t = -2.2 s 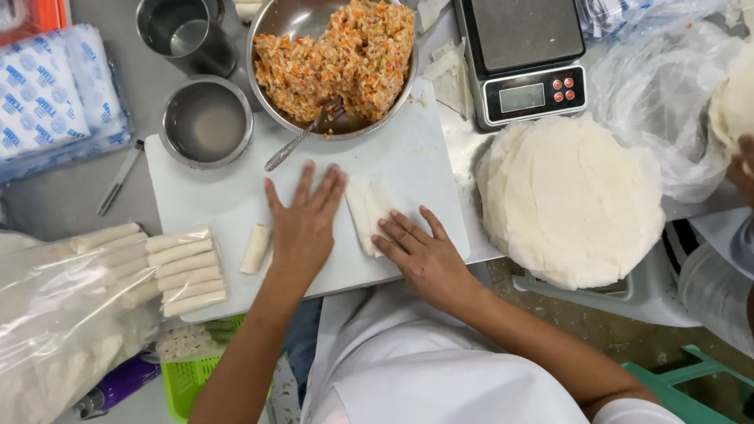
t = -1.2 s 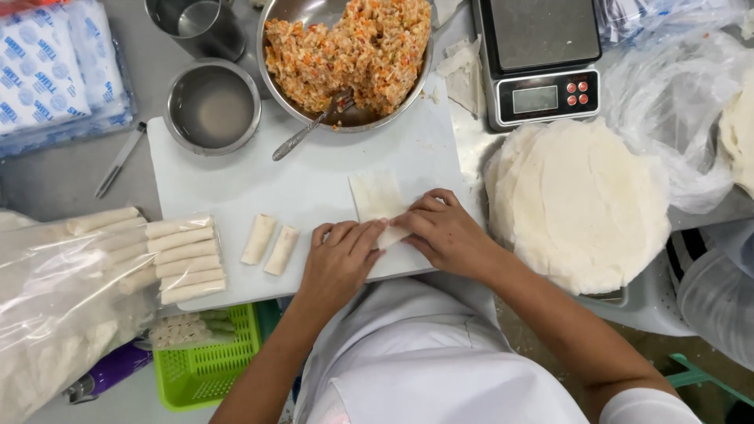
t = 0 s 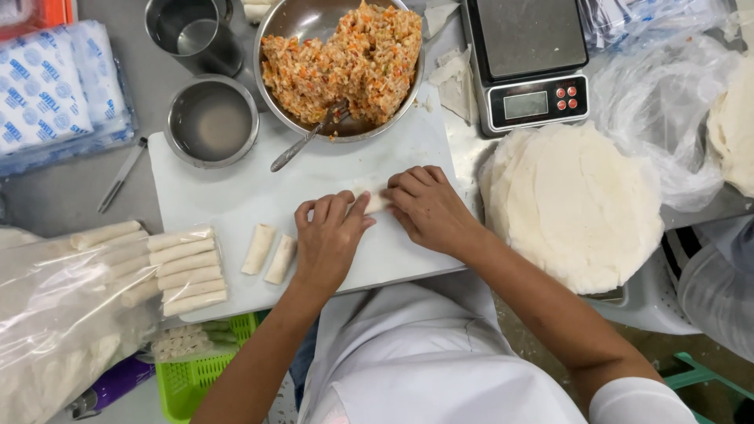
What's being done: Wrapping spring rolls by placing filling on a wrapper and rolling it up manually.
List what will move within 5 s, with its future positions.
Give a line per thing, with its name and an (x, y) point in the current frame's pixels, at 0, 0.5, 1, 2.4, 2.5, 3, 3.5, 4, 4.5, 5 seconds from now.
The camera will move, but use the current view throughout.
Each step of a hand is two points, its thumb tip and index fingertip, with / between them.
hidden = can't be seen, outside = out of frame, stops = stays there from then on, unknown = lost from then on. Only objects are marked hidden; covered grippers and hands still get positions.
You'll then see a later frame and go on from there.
metal fork: (307, 138) (307, 138) (307, 138) (307, 138) (307, 138) (307, 138) (307, 138) (312, 127) (304, 125) (316, 122)
white spring roll: (375, 201) (369, 185) (387, 229) (293, 252) (296, 254) (290, 258) stops
white spring roll wrapper: hidden hidden hidden hidden hidden (420, 243) (379, 226) stops
left hand: (370, 218)/(365, 201) (352, 188)/(356, 182) (372, 241)/(374, 224) (291, 224)/(285, 214) (317, 227)/(312, 215) (390, 241)/(382, 233) (328, 253)/(319, 266) (311, 139)/(312, 129) (289, 135)/(299, 129) (306, 132)/(319, 128)
right hand: (390, 207)/(390, 203) (392, 182)/(383, 184) (404, 235)/(396, 227) (572, 189)/(575, 185) (596, 184)/(596, 182) (462, 225)/(466, 228) (432, 173)/(429, 152) (370, 246)/(366, 206) (372, 246)/(365, 202) (371, 250)/(365, 200)

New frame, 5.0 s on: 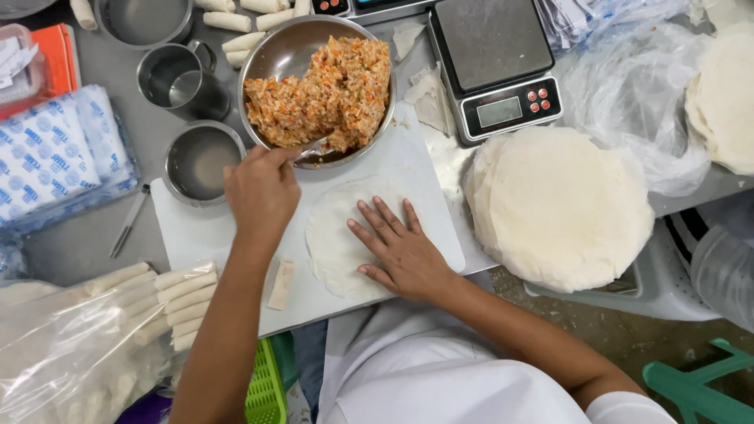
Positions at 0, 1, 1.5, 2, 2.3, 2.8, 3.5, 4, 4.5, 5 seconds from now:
metal fork: (297, 153) (344, 280) (304, 230) (298, 165) stops
white spring roll wrapper: (364, 238) (364, 238) (364, 238) (364, 238) (364, 235) (358, 233) (371, 223) (358, 222) (363, 230) (368, 241)
left hand: (285, 165)/(297, 159) (314, 300)/(331, 285) (271, 264)/(286, 242) (316, 218)/(323, 209) (349, 287)/(343, 272) (358, 260)/(357, 252) (359, 257)/(357, 244) (347, 260)/(360, 249) (343, 228)/(362, 210) (198, 198)/(212, 182)
right hand: (358, 268)/(348, 221) (384, 276)/(383, 242) (387, 280)/(384, 241) (412, 283)/(406, 282) (400, 246)/(397, 249) (368, 257)/(364, 254) (424, 238)/(415, 231) (367, 256)/(361, 251) (365, 266)/(356, 250) (372, 289)/(363, 263)

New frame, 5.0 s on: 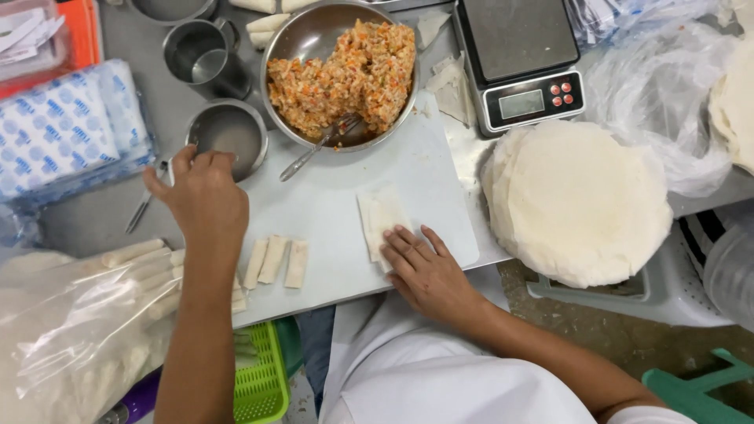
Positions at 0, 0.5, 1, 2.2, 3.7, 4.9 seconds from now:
white spring roll wrapper: (384, 228) (394, 234) (384, 235) (387, 217) (382, 203) (285, 255)
left hand: (216, 177)/(231, 162) (372, 233)/(398, 202) (362, 198)/(381, 176) (381, 222)/(383, 220) (375, 218)/(372, 199) (275, 256)/(272, 259)
right hand: (386, 275)/(378, 249) (384, 277)/(377, 247) (385, 276)/(376, 249) (392, 217)/(395, 220) (398, 208)/(391, 200) (426, 259)/(421, 251)

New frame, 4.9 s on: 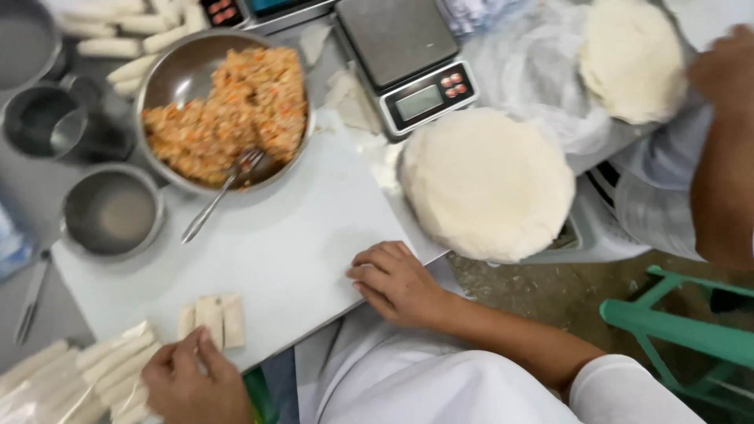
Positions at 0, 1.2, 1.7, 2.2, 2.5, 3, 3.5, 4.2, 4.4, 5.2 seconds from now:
metal fork: (222, 194) (222, 194) (205, 190) (138, 177) (195, 187) (189, 183) (209, 205) (286, 314) (299, 317) (175, 217)
white spring roll wrapper: (210, 323) (204, 345) stops
white spring roll wrapper: hidden (328, 275) (290, 276) stops
left hand: (198, 327)/(196, 331) (279, 263)/(259, 246) (199, 204)/(197, 200) (128, 198)/(132, 189) (177, 208)/(189, 197) (178, 205)/(187, 190) (199, 222)/(215, 213) (266, 336)/(285, 318) (288, 331)/(305, 308) (236, 234)/(242, 223)
right hand: (357, 284)/(351, 276) (396, 230)/(384, 221) (303, 293)/(282, 260) (345, 284)/(351, 273) (352, 296)/(366, 292) (336, 283)/(327, 262) (348, 284)/(336, 258) (347, 296)/(339, 261) (345, 303)/(341, 261) (375, 291)/(366, 289)

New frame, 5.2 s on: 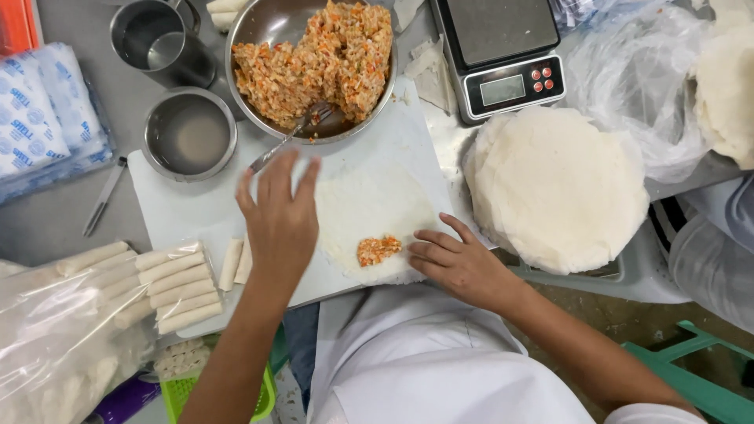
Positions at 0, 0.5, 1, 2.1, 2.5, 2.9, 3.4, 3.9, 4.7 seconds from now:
white spring roll wrapper: (375, 224) (356, 211) (350, 210) (368, 216) (369, 223) (378, 225) (379, 222) (372, 229) (361, 233)
left hand: (308, 175)/(316, 166) (340, 238)/(341, 231) (335, 242)/(327, 228) (362, 254)/(374, 241) (307, 207)/(328, 193) (180, 188)/(204, 165) (321, 228)/(350, 189) (351, 206)/(377, 182) (367, 256)/(369, 243)
right hand: (420, 265)/(411, 261) (405, 213)/(394, 210) (372, 221)/(360, 218) (383, 255)/(379, 250) (379, 261)/(360, 245) (392, 265)/(369, 250) (384, 264)/(366, 249) (374, 268)/(363, 253) (388, 249)/(383, 243)

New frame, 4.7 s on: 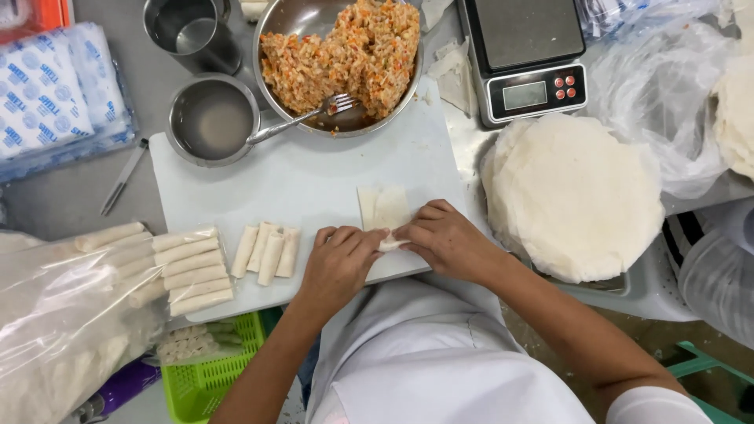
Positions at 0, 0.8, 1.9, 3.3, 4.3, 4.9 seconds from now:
white spring roll wrapper: (386, 224) (384, 208) (380, 191) (396, 242) (279, 159) (309, 235)
left hand: (382, 250)/(384, 238) (380, 215)/(384, 216) (365, 198)/(366, 185) (388, 253)/(386, 239) (283, 169)/(277, 153) (304, 252)/(297, 237)
right hand: (403, 245)/(398, 238) (392, 220)/(393, 217) (394, 193)/(398, 194) (410, 240)/(401, 233) (413, 253)/(401, 243) (512, 211)/(527, 183)

